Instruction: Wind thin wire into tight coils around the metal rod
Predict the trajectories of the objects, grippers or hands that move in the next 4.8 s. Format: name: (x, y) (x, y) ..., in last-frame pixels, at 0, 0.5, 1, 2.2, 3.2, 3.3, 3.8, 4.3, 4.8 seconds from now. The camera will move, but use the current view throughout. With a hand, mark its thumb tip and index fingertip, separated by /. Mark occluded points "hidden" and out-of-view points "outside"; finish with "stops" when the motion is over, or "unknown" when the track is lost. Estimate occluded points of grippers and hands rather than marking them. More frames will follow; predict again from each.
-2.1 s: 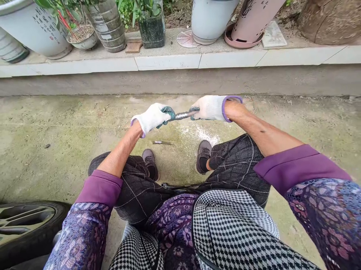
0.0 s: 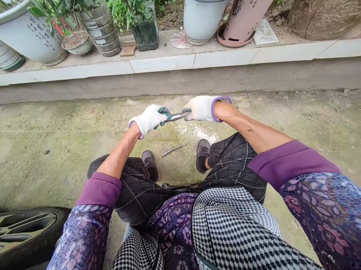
metal rod with wire coil: (180, 116) (173, 93) (181, 116) (181, 103) (181, 108) (181, 106) (173, 91) (180, 117) (175, 98)
short, slightly bent metal rod: (173, 150) (171, 146) (171, 142) (168, 148) (168, 148) (168, 148) (165, 150) stops
left hand: (167, 120)/(170, 121) (170, 106)/(172, 106) (168, 117)/(171, 116) (170, 115)/(173, 115) (168, 117)/(172, 117) (169, 116)/(173, 116) (168, 111)/(171, 111) (165, 119)/(170, 118) (167, 110)/(170, 108)
right hand: (186, 121)/(188, 120) (175, 104)/(177, 103) (189, 120)/(190, 119) (186, 110)/(185, 109) (186, 115)/(187, 114) (186, 113)/(186, 112) (175, 103)/(177, 103) (187, 121)/(187, 120) (179, 107)/(181, 104)

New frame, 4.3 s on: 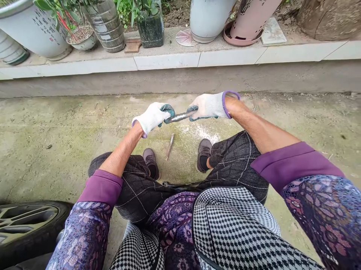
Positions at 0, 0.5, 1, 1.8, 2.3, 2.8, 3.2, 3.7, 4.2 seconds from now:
metal rod with wire coil: (184, 116) (180, 95) (181, 115) (180, 93) (183, 119) (186, 108) (179, 93) (184, 117) (184, 103)
short, slightly bent metal rod: (170, 147) (167, 146) (166, 146) (165, 144) (163, 144) (165, 143) (164, 141) stops
left hand: (169, 117)/(173, 116) (172, 108)/(175, 106) (170, 116)/(175, 115) (171, 108)/(175, 107) (170, 117)/(176, 117) (173, 116)/(176, 115) (171, 108)/(174, 106) (171, 117)/(175, 117) (173, 112)/(175, 111)
right hand: (191, 119)/(191, 118) (184, 105)/(185, 102) (188, 123)/(187, 120) (183, 103)/(186, 101) (192, 126)/(190, 124) (192, 114)/(192, 112) (181, 105)/(184, 102) (192, 126)/(191, 122) (190, 111)/(189, 109)

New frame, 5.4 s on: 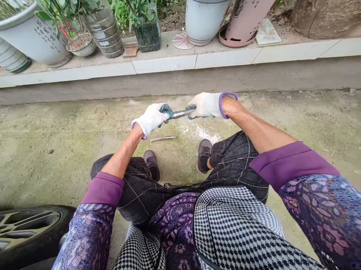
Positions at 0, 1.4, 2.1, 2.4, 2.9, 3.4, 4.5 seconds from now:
metal rod with wire coil: (183, 113) hidden (178, 93) (180, 111) (183, 109) (176, 98) (181, 105)
short, slightly bent metal rod: (163, 139) (162, 137) (162, 135) (162, 135) (163, 133) (159, 132) (164, 136)
left hand: (168, 119)/(172, 117) (169, 116)/(171, 114) (169, 111)/(171, 108) (168, 113)/(169, 111) (170, 116)/(172, 114) (167, 110)/(171, 107) (167, 112)/(170, 111)

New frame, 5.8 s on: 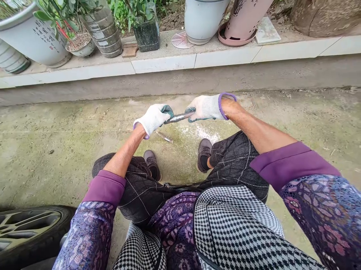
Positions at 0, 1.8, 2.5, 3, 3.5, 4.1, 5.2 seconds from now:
metal rod with wire coil: (182, 116) hidden (176, 96) (179, 116) (181, 114) (175, 97) (180, 118)
left hand: (167, 118)/(172, 117) (167, 117)/(171, 116) (169, 109)/(170, 108) (169, 118)/(172, 117) (164, 117)/(169, 116) (166, 111)/(169, 107) (165, 120)/(169, 119)

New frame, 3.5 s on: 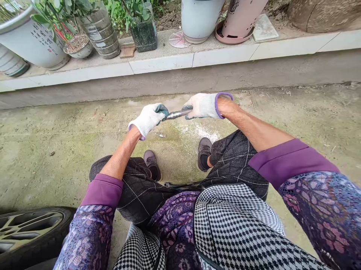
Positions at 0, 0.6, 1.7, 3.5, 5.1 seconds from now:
metal rod with wire coil: (180, 113) (173, 97) (179, 118) (179, 111) (189, 118)
short, slightly bent metal rod: (160, 135) (160, 136) (162, 135) (170, 138) (172, 138)
left hand: (163, 117)/(168, 115) (165, 111)/(167, 107) (164, 120)/(168, 119) (164, 118)/(168, 116) (177, 115)/(183, 116)
right hand: (188, 118)/(187, 118) (177, 108)/(178, 104) (188, 122)/(187, 122) (187, 115)/(187, 114) (199, 120)/(200, 120)

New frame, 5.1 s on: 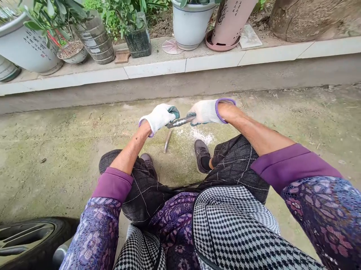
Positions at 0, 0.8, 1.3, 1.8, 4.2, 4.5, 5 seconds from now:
metal rod with wire coil: (184, 120) (176, 96) (176, 102) (183, 123) (180, 118) (179, 108) (173, 100)
left hand: (172, 118)/(178, 119) (170, 106)/(173, 105) (169, 107)/(170, 108) (169, 121)/(175, 121) (171, 120)/(174, 121) (171, 116)/(173, 114) (169, 110)/(171, 111)
right hand: (194, 122)/(194, 122) (177, 108)/(178, 104) (179, 114)/(177, 112) (189, 129)/(189, 126) (189, 123)/(189, 122) (184, 115)/(183, 113) (176, 111)/(175, 109)

